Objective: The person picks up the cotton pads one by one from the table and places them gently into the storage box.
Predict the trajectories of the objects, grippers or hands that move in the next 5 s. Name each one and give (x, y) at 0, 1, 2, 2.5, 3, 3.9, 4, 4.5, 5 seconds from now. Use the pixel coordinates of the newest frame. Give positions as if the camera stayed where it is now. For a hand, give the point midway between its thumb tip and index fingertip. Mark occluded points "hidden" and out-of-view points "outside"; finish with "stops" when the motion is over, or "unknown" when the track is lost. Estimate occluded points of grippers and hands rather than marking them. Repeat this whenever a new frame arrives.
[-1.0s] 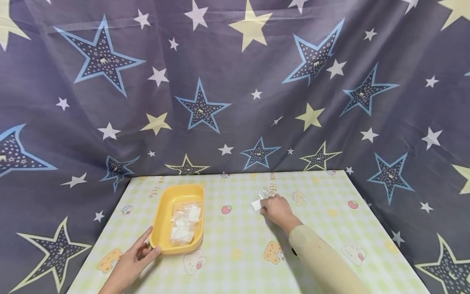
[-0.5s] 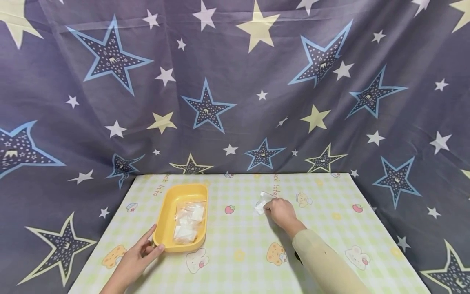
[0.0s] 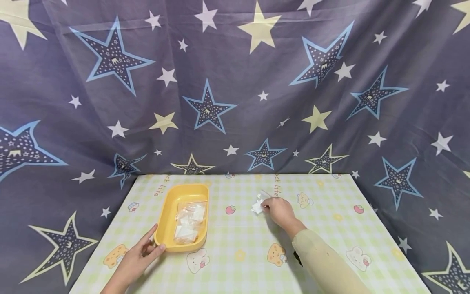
small clear bag of white cotton pads: (261, 203) (230, 202) (223, 204) (215, 204) (206, 207) (191, 217) (190, 217) (189, 221) (189, 221)
right hand: (256, 206) (226, 204) (220, 204) (214, 204) (205, 207) (190, 216) (190, 217) (188, 223) (189, 225)

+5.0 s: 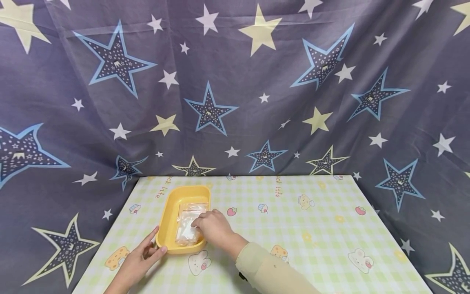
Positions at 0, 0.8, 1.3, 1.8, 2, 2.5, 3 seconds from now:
right hand: (190, 226) (189, 227) (187, 235) (187, 232) (188, 229) (216, 225) (278, 215)

